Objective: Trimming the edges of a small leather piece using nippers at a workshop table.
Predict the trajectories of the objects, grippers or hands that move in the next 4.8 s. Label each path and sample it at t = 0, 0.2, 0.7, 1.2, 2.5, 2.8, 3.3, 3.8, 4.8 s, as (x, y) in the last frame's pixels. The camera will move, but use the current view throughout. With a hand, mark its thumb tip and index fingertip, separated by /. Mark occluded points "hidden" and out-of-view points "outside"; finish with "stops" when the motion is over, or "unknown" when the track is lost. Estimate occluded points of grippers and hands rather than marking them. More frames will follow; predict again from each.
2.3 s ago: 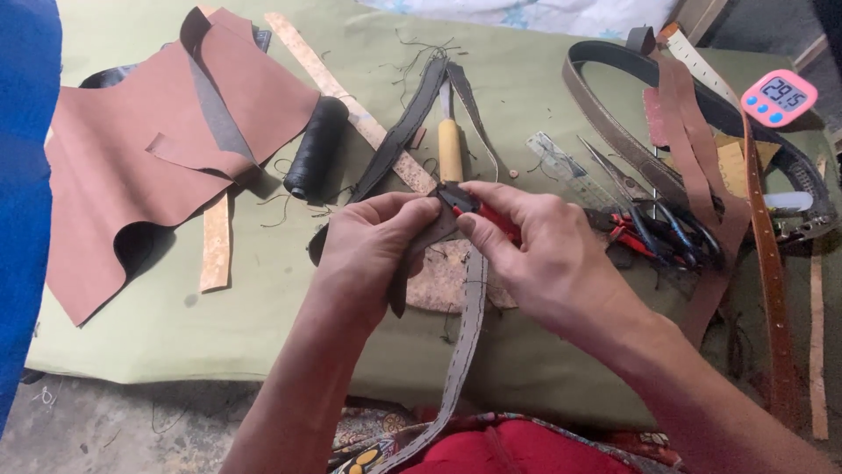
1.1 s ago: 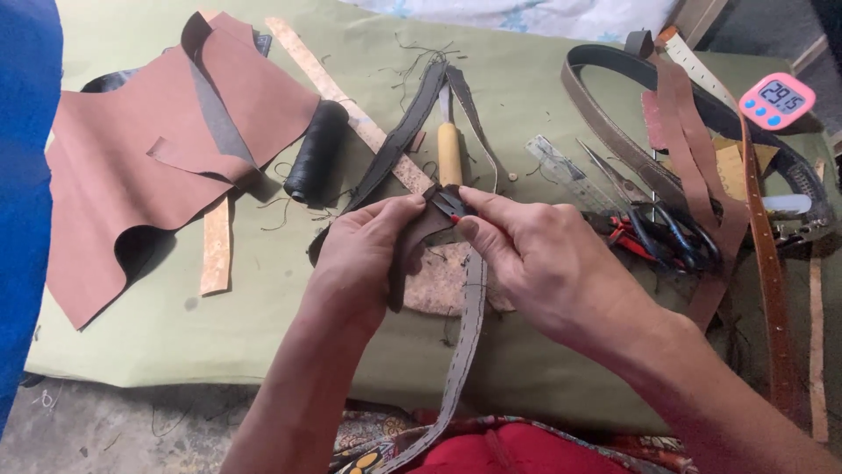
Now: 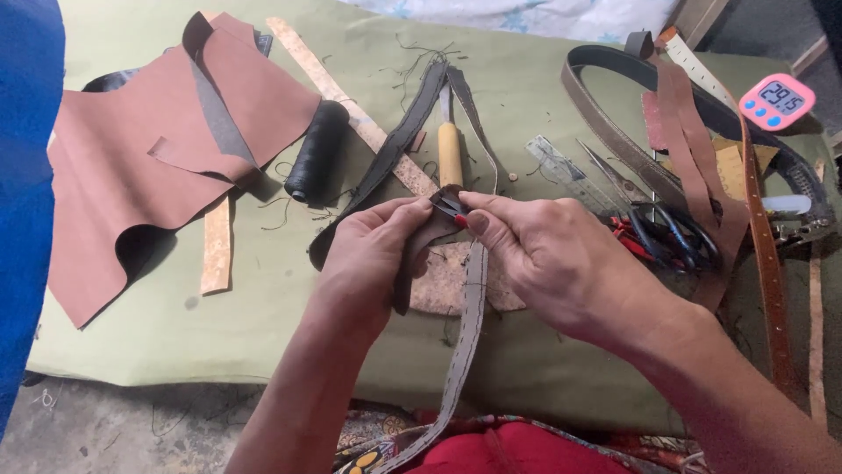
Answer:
red-handled nippers: (455, 211) (457, 213) (456, 213) (467, 198) (479, 209) (507, 170) (477, 211) stops
small dark brown leather piece: (420, 241) (420, 241) (426, 245) (439, 234) (436, 242) (438, 231) (422, 237) (422, 244) (446, 258)
left hand: (427, 199)/(444, 212) (427, 198)/(441, 213) (435, 205)/(447, 215) (439, 193)/(455, 201) (441, 202)/(453, 215) (431, 204)/(441, 217) (424, 190)/(434, 186) (416, 192)/(425, 206) (443, 197)/(449, 220)
right hand: (465, 217)/(451, 196) (468, 219)/(457, 196) (459, 230)/(450, 204) (473, 208)/(464, 187) (469, 218)/(465, 187) (508, 187)/(502, 161) (464, 221)/(464, 184) (464, 224)/(462, 187) (470, 217)/(465, 195)

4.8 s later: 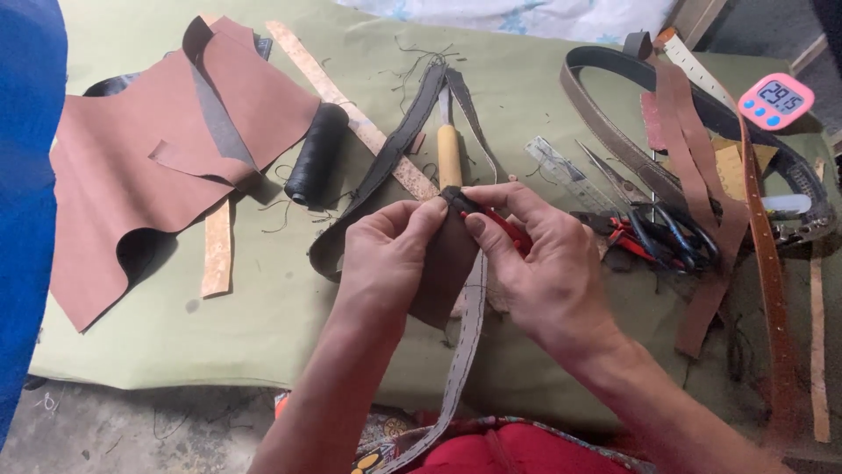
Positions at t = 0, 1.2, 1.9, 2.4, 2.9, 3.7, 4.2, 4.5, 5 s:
red-handled nippers: (482, 213) (484, 215) (476, 219) (475, 221) (479, 222) (474, 203) (513, 196) (482, 213) (478, 221)
small dark brown leather piece: (445, 261) (431, 246) (432, 247) (432, 247) (435, 249) (444, 203) (439, 184) (424, 179) (423, 181)
left hand: (442, 200)/(447, 223) (425, 205)/(429, 198) (424, 204)/(434, 202) (423, 203)/(439, 206) (427, 206)/(435, 206) (422, 203)/(417, 199) (418, 203)/(419, 209) (421, 202)/(428, 207) (424, 207)/(429, 208)
right hand: (469, 221)/(464, 199) (467, 225)/(465, 201) (457, 234)/(457, 205) (459, 233)/(451, 207) (462, 233)/(458, 205) (480, 210)/(479, 180) (495, 213)/(491, 192) (464, 229)/(457, 173) (464, 234)/(454, 192)

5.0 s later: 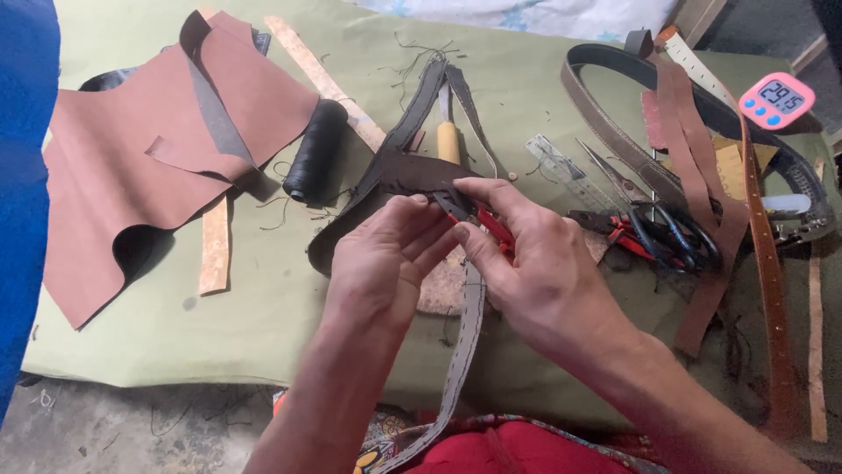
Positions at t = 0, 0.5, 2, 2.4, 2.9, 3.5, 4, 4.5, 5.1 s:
red-handled nippers: (478, 217) (472, 211) (510, 244) (503, 215) (508, 194) (490, 199) (494, 221) (490, 209) (486, 229)
small dark brown leather piece: (422, 176) (420, 177) (453, 222) (476, 190) (464, 200) (449, 207) (443, 228) (440, 225) (423, 218)
left hand: (423, 202)/(428, 203) (442, 215)/(448, 215) (445, 246)/(424, 232) (453, 205)/(448, 216) (442, 195)/(455, 192) (441, 205)/(437, 205) (442, 214)/(418, 211) (455, 227)/(440, 225) (446, 214)/(420, 213)
right hand: (464, 230)/(453, 187) (462, 225)/(448, 183) (499, 258)/(494, 222) (508, 227)/(500, 203) (515, 201)/(523, 211) (502, 208)/(491, 184) (479, 233)/(474, 187) (497, 221)/(484, 187) (473, 242)/(472, 214)

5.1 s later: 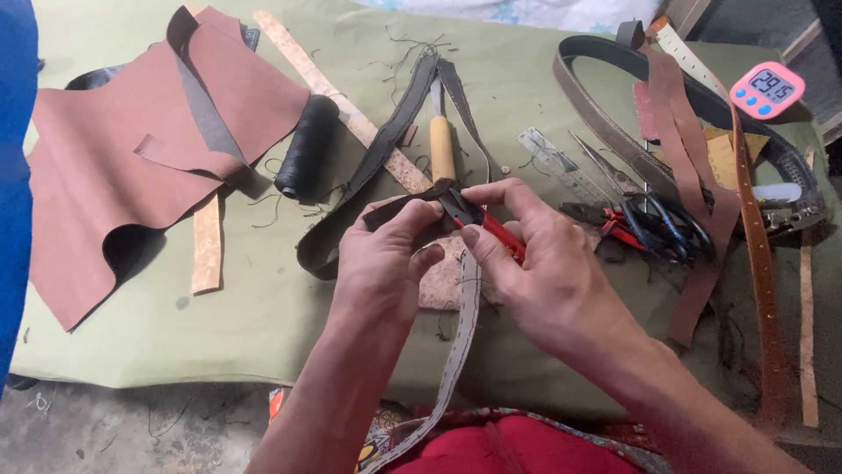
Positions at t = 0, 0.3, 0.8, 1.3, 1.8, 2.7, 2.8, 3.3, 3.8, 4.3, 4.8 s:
small dark brown leather piece: (414, 211) (413, 211) (411, 212) (412, 213) (424, 230) (426, 222) (426, 222) (432, 233) (432, 233) (418, 213) (423, 232)
left hand: (437, 205)/(411, 205) (437, 204)/(419, 201) (443, 210)/(438, 205) (438, 212)/(434, 207) (434, 206)/(432, 212) (417, 204)/(423, 210) (420, 205)/(422, 211) (434, 209)/(438, 216) (433, 211)/(437, 217) (449, 217)/(446, 225) (429, 209)/(432, 217)
right hand: (464, 233)/(462, 205) (463, 230)/(462, 203) (464, 234)/(454, 211) (462, 234)/(452, 208) (462, 237)/(452, 212) (470, 228)/(466, 192) (471, 229)/(471, 187) (466, 234)/(462, 204) (469, 234)/(465, 207) (468, 232)/(466, 204) (465, 234)/(453, 206)

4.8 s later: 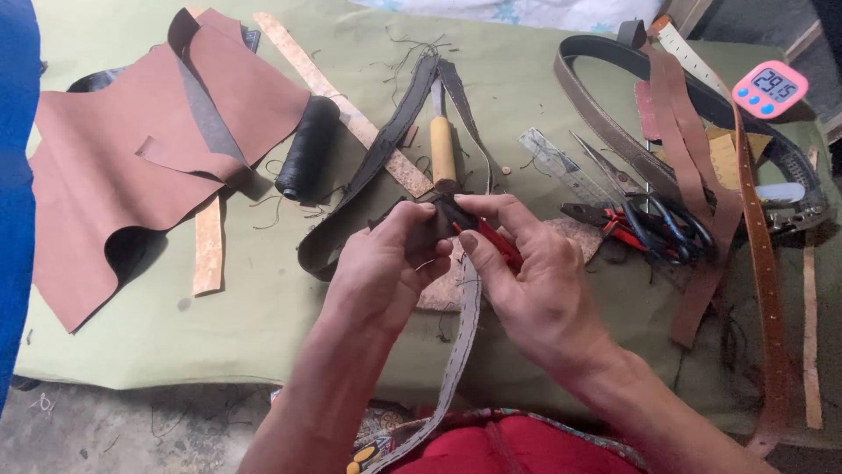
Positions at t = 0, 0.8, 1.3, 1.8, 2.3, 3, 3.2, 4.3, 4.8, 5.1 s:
red-handled nippers: (470, 224) (474, 212) (475, 221) (476, 229) (476, 227) (478, 221) (479, 227) (475, 227) (482, 211) (478, 212)
small dark brown leather piece: (424, 233) (422, 236) (425, 230) (427, 232) (429, 231) (420, 222) (421, 227) (424, 228) (414, 215) (418, 210)
left hand: (429, 210)/(432, 218) (470, 223)/(464, 225) (425, 210)/(421, 219) (422, 206)/(430, 213) (428, 208)/(443, 216) (457, 222)/(465, 222) (457, 228)/(468, 229) (453, 231)/(461, 230) (452, 203)/(460, 208) (448, 201)/(450, 206)
right hand: (465, 236)/(453, 208) (471, 225)/(462, 195) (464, 235)/(458, 202) (465, 243)/(459, 213) (466, 243)/(458, 212) (471, 233)/(464, 199) (471, 235)/(461, 207) (471, 240)/(463, 211) (458, 233)/(469, 186) (465, 233)/(462, 188)

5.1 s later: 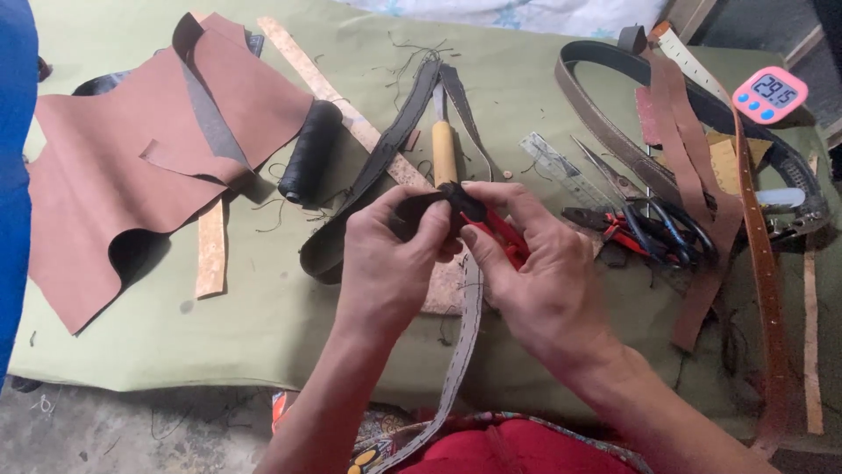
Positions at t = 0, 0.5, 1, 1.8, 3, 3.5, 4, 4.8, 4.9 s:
red-handled nippers: (478, 213) (479, 229) (483, 208) (480, 219) (479, 226) (478, 226) (470, 226) (480, 230) (483, 230)
small dark brown leather piece: (418, 211) (427, 227) (437, 247) (422, 222) (414, 218) (415, 218) (408, 222) (409, 210) (412, 212)
left hand: (448, 202)/(451, 207) (450, 224)/(453, 233) (447, 243)/(456, 245) (422, 206)/(424, 209) (436, 214)/(436, 215) (441, 222)/(433, 220) (437, 220)/(441, 203) (440, 212)/(452, 197) (445, 216)/(453, 210)
right hand: (465, 234)/(462, 189) (469, 240)/(461, 217) (471, 224)/(464, 191) (462, 238)/(465, 199) (463, 239)/(464, 209) (461, 242)/(460, 203) (464, 238)/(461, 210) (466, 243)/(466, 206) (470, 244)/(469, 206)

